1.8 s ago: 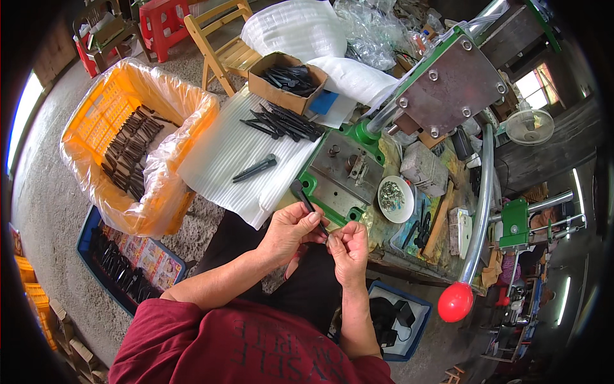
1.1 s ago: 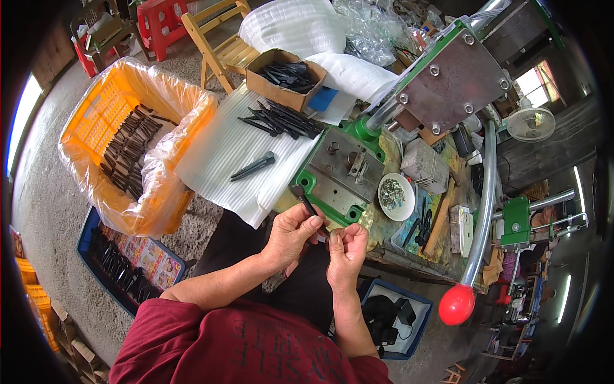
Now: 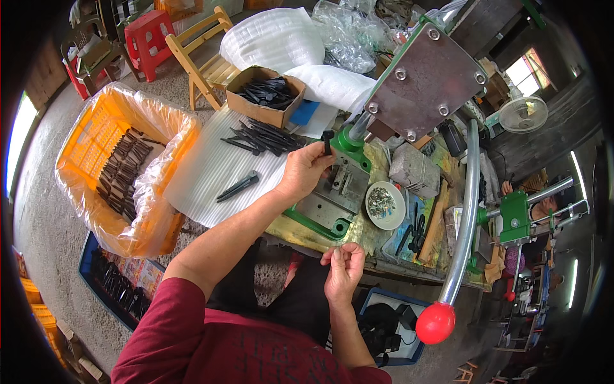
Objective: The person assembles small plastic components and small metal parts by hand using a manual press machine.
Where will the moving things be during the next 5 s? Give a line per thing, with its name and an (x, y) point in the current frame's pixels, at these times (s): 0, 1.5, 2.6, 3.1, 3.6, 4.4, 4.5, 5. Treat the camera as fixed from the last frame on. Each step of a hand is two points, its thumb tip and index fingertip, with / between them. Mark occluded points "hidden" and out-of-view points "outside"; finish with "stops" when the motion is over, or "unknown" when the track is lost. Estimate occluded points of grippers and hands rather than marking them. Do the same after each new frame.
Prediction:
metal press lever with red ball knob: (467, 226) (468, 222) (428, 196) (468, 209) (439, 203) (448, 201) stops
long black plastic clip: (327, 152) (344, 159) (346, 159) (348, 159) (344, 159) (341, 156) (332, 158) (233, 174)
left hand: (332, 158)/(332, 158) (343, 164)/(344, 156) (345, 167)/(346, 158) (347, 166)/(345, 159) (346, 166)/(345, 159) (341, 165)/(338, 157) (330, 168)/(327, 160) (237, 183)/(233, 175)
right hand: (337, 250)/(344, 245) (466, 355)/(468, 320) (348, 263)/(362, 268) (415, 349)/(416, 325) (362, 279)/(374, 281) (367, 307)/(382, 302) (368, 306)/(381, 302) (385, 317)/(392, 302)

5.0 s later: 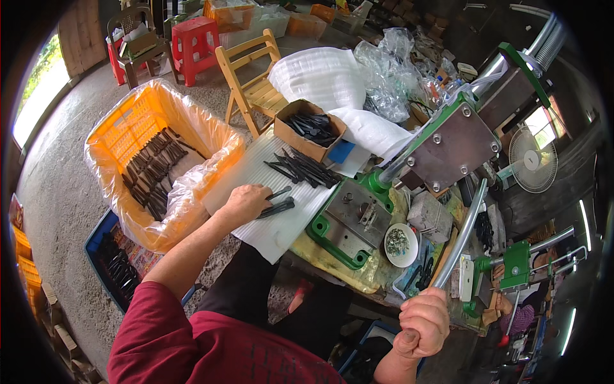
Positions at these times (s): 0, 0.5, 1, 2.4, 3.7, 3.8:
metal press lever with red ball knob: (460, 242) (460, 241) (461, 239) (472, 257) stops
long black plastic clip: hidden hidden (285, 176) (339, 251) (328, 262) (327, 262)
left hand: (271, 204)/(268, 196) (274, 186)/(275, 179) (273, 174)/(276, 170) (347, 259)/(349, 255) (333, 269)/(335, 271) (333, 269)/(335, 270)
right hand: (402, 328)/(406, 320) (405, 333)/(409, 319) (409, 335)/(410, 321) (349, 271)/(347, 272) (405, 258)/(404, 255) (406, 258)/(405, 255)

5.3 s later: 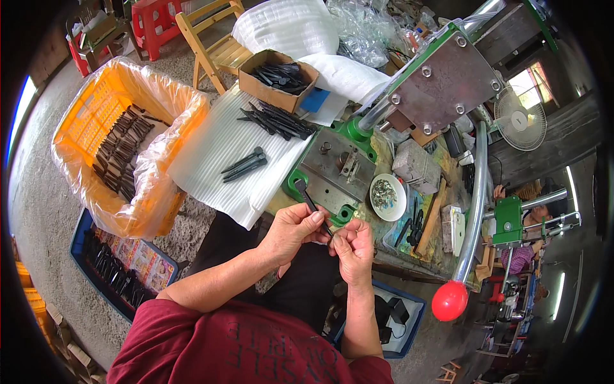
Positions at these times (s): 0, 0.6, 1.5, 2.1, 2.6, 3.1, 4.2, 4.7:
metal press lever with red ball knob: (477, 211) (477, 211) (477, 211) (477, 211) (477, 211) (504, 196) (439, 185) (493, 195)
long black plastic clip: (313, 206) (312, 208) (338, 139) (346, 139) (357, 146) stops
left hand: (319, 213)/(326, 214) (320, 217)/(327, 217) (340, 148)/(341, 149) (346, 144)/(346, 143) (353, 154)/(354, 146) stops
right hand: (338, 236)/(348, 225) (337, 231)/(348, 223) (346, 236)/(347, 233) (345, 240)/(345, 237) (435, 256)/(435, 250) (437, 340)/(441, 306) (363, 246)/(370, 247) (461, 310)/(449, 295)

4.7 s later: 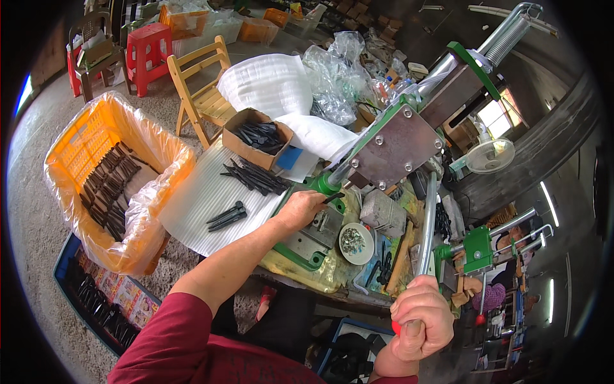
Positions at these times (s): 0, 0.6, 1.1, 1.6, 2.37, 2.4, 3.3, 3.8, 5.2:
metal press lever with red ball knob: (427, 238) (400, 234) (414, 235) (419, 240) (429, 244) (429, 243) (436, 255) stops
long black plastic clip: (326, 201) (331, 202) (326, 198) (277, 181) (223, 209) stops
long black plastic clip: hidden hidden hidden hidden hidden hidden (247, 186) (278, 244) (278, 289)
left hand: (324, 206)/(322, 200) (325, 206)/(324, 200) (323, 204)/(322, 200) (276, 193)/(273, 188) (223, 212)/(219, 206) (224, 209)/(221, 203) (235, 185)/(238, 181) (256, 250)/(258, 246) (277, 298)/(275, 298)
right hand: (411, 325)/(405, 317) (342, 296)/(350, 300) (362, 316)/(370, 314) (382, 338)/(389, 319) (431, 347)/(446, 320) (433, 344)/(446, 316) (355, 297)/(361, 284) (318, 279)/(318, 267) (355, 265)/(355, 264)

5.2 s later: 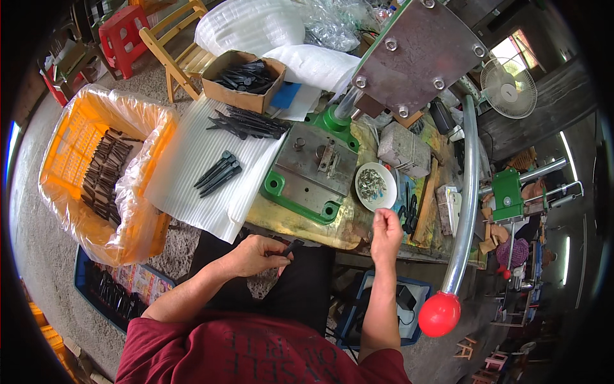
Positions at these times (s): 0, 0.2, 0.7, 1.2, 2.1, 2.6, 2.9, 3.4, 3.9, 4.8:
long black plastic clip: (288, 251) (285, 254) (283, 255) (283, 256) (281, 256) (282, 258) (279, 257) (279, 258) (284, 245) (282, 216)
left hand: (288, 261)/(287, 261) (286, 264)/(284, 265) (285, 267)/(285, 264) (285, 268)/(287, 264) (283, 268)/(284, 266) (284, 271)/(285, 267) (282, 269)/(283, 267) (281, 270)/(283, 267) (290, 254)/(294, 253) (285, 220)/(295, 216)
right hand: (376, 213)/(376, 212) (382, 202)/(383, 201) (374, 199)/(376, 196) (381, 193)/(384, 191) (378, 203)/(380, 201) (380, 204)/(380, 201) (381, 202)/(382, 200) (386, 198)/(387, 196) (379, 200)/(386, 195) (310, 241)/(320, 234)

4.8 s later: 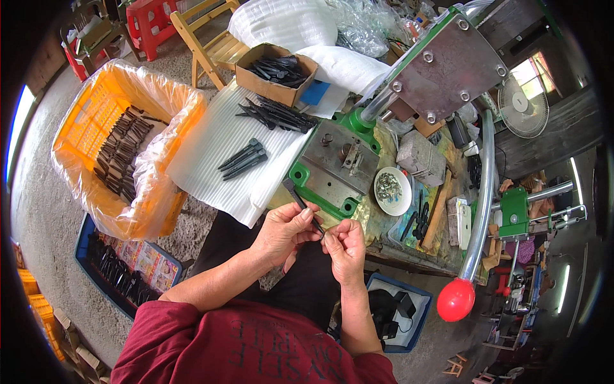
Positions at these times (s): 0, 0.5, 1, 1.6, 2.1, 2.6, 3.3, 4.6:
metal press lever with red ball knob: (484, 205) (484, 205) (484, 205) (484, 205) (484, 205) (484, 205) (497, 203) (469, 187)
long black plastic clip: (304, 206) (305, 210) (302, 205) (319, 153) (345, 129) (345, 131) (354, 139) (359, 142)
left hand: (307, 210)/(317, 207) (312, 219)/(318, 218) (310, 213)/(316, 211) (328, 158)/(331, 160) (350, 135)/(351, 133) (349, 136)/(350, 134) (355, 145)/(354, 137) (357, 148)/(356, 140)
right hand: (329, 233)/(338, 227) (328, 235)/(338, 230) (328, 228)/(341, 224) (341, 231)/(336, 229) (340, 236)/(334, 235) (339, 236)/(333, 236) (472, 334)/(473, 301) (385, 276)/(397, 278)

